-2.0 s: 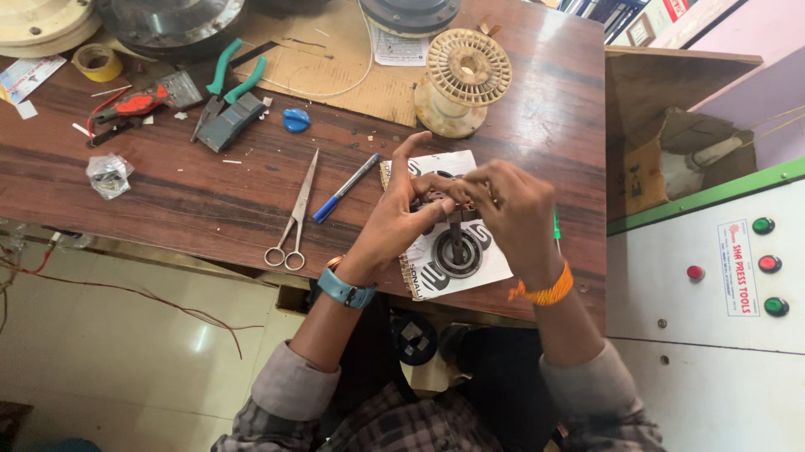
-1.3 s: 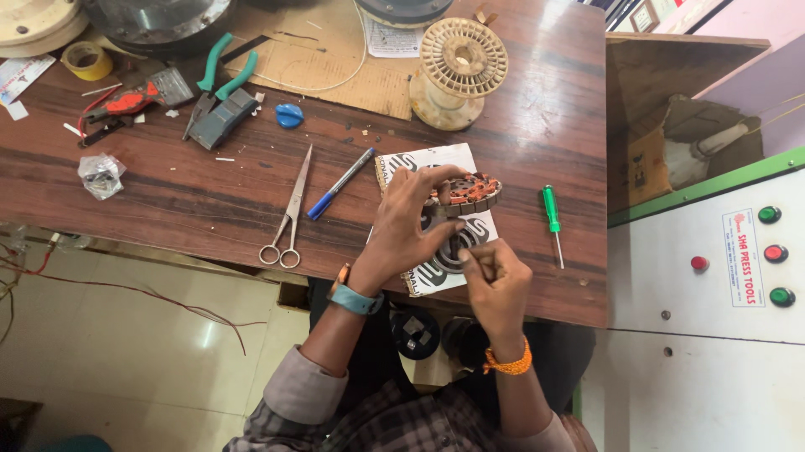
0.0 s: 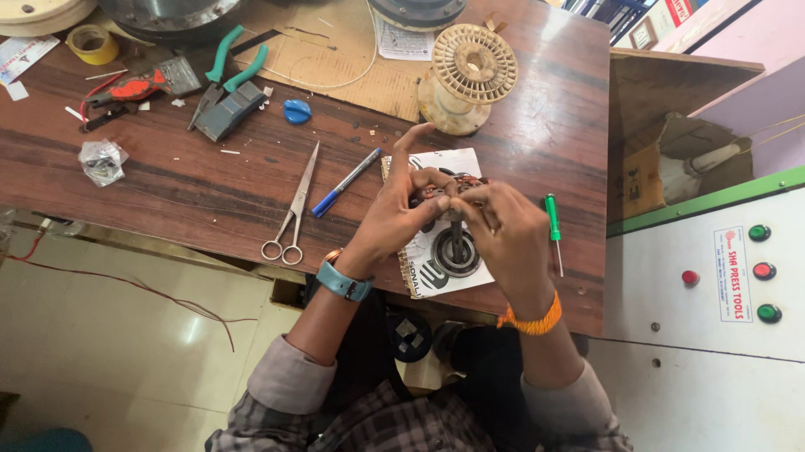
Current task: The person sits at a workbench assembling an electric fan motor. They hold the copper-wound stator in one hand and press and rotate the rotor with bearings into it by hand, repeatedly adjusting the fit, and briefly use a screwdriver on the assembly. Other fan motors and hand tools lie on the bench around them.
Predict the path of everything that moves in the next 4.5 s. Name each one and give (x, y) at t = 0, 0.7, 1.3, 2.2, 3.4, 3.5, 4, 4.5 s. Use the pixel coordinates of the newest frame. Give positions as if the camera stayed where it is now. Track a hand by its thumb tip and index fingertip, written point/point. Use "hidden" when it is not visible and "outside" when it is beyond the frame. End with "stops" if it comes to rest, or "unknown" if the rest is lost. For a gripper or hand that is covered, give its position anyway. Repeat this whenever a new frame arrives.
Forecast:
copper-wound stator on shaft: (455, 195) (470, 199) (470, 199) (472, 195) (457, 200) (457, 194) (462, 203) (464, 205)
left hand: (451, 202)/(426, 128) (474, 232)/(458, 162) (471, 224)/(470, 180) (481, 230)/(467, 201) (455, 202)/(423, 123) (448, 202)/(418, 125) (466, 234)/(466, 191) (469, 228)/(463, 199)
right hand: (455, 203)/(469, 200) (475, 244)/(485, 253) (516, 208)/(522, 215) (534, 253)/(532, 248) (464, 173)/(474, 171) (462, 200)/(472, 199) (473, 255)/(478, 263) (501, 190)/(507, 188)

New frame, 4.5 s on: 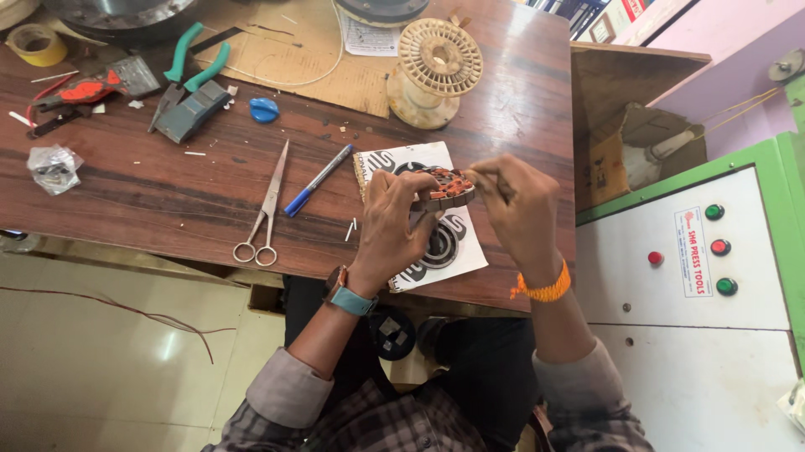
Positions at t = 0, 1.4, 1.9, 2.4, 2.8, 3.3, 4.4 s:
copper-wound stator on shaft: (435, 190) (439, 187) (420, 212) (432, 184) stops
left hand: (442, 212)/(434, 184) (438, 213)/(434, 158) (416, 235)/(370, 140) (417, 195)/(398, 118) (439, 215)/(436, 151) (435, 212)/(435, 167) (446, 211)/(439, 162)
right hand: (470, 173)/(476, 171) (496, 219)/(502, 216) (425, 183)/(438, 180) (424, 215)/(431, 212) (458, 233)/(462, 235) (443, 167)/(451, 166) (475, 225)/(481, 227)

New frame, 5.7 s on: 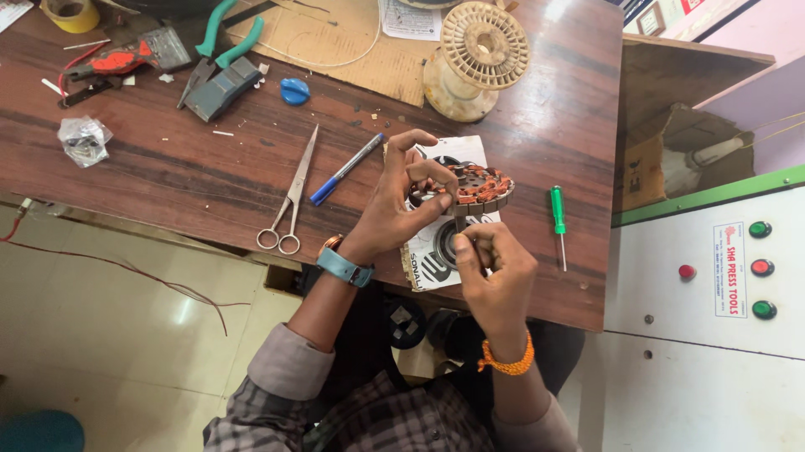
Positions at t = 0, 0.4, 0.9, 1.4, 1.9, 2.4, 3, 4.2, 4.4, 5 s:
left hand: (451, 202)/(433, 143) (478, 228)/(468, 172) (473, 218)/(471, 180) (475, 191)/(431, 106) (454, 200)/(444, 122) (478, 217)/(481, 162) (472, 197)/(429, 101) (473, 221)/(477, 178) (475, 220)/(475, 168) (456, 199)/(436, 111)
right hand: (461, 237)/(466, 238) (475, 249)/(480, 254) (500, 192)/(509, 190) (480, 163)/(488, 154) (459, 230)/(463, 231) (515, 226)/(523, 225) (481, 158)/(490, 154) (521, 207)/(529, 204) (488, 171)/(495, 168) (466, 211)/(475, 208)

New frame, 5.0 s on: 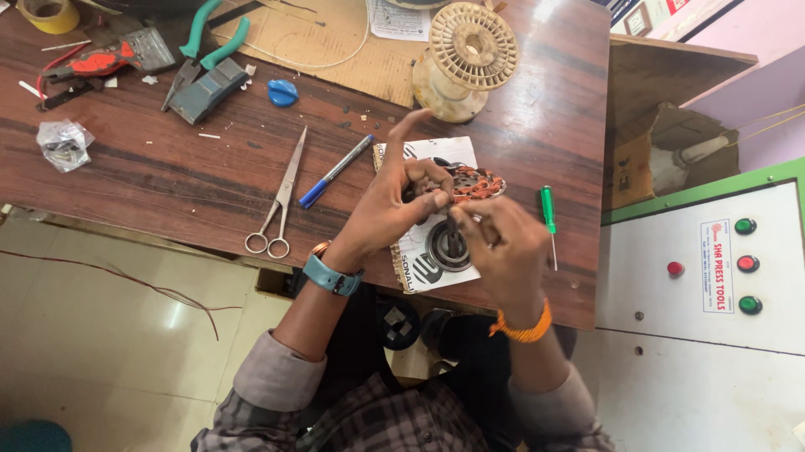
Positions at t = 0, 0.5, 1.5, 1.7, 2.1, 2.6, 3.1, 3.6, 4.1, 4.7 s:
left hand: (446, 199)/(425, 111) (463, 225)/(470, 165) (448, 190)/(421, 112) (443, 195)/(426, 120) (466, 228)/(466, 163) (459, 222)/(464, 193) (461, 220)/(453, 190) (449, 192)/(418, 116) (461, 217)/(457, 157) (457, 216)/(457, 191)
right hand: (457, 211)/(466, 209) (488, 240)/(494, 244) (462, 167)/(473, 164) (451, 215)/(458, 215) (459, 251)/(463, 254) (486, 196)/(494, 197) (463, 163)/(478, 164) (462, 189)/(475, 185) (469, 244)/(477, 245) (472, 178)/(489, 181)

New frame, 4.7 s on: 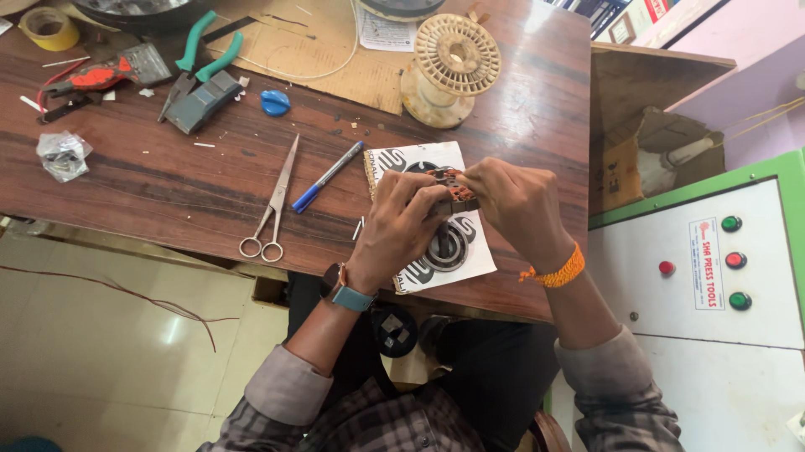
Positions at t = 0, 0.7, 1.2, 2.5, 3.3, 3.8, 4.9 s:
green-handled screwdriver: (535, 215) (535, 215) (535, 215) (535, 215) (535, 215) hidden (555, 272)
left hand: (445, 216)/(444, 191) (432, 194)/(415, 127) (449, 218)/(439, 180) (429, 197)/(413, 130) (445, 213)/(453, 190) (457, 217)/(421, 124) (492, 343)/(497, 328)
right hand: (457, 177)/(474, 180) (437, 210)/(449, 207) (443, 246)/(451, 246) (430, 220)/(440, 215) (482, 208)/(495, 214) (455, 172)/(465, 170) (538, 283)/(541, 260)

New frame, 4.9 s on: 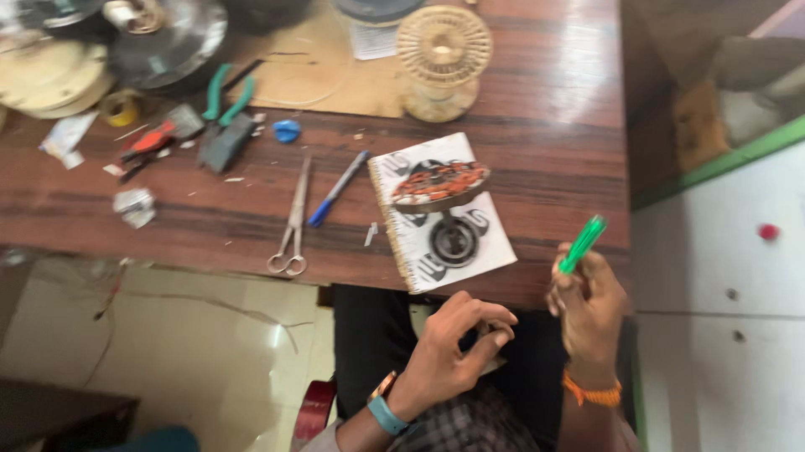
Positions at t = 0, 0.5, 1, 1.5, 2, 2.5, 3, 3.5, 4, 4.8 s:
blue and silver marker pen: (338, 188) (332, 188) (377, 206) (433, 229) (506, 259) (490, 244) (487, 243) (489, 244) (501, 292) (468, 308)
green-handled screwdriver: (574, 255) (531, 206) stops
left hand: (500, 337)/(503, 321) (334, 204)/(329, 189) (417, 287)/(414, 257) (463, 350)/(434, 298) (431, 229)/(421, 198) (436, 214)/(427, 190) (430, 217)/(422, 193) (430, 216)/(420, 193) (442, 268)/(420, 207) (456, 309)/(460, 258)
right hand: (559, 269)/(563, 243) (555, 233)/(554, 232) (500, 344)/(485, 267) (649, 408)/(655, 378) (466, 234)/(473, 223) (454, 223)/(459, 215) (448, 225)/(452, 217) (449, 231)/(452, 224) (458, 294)/(466, 277) (426, 314)/(434, 298)

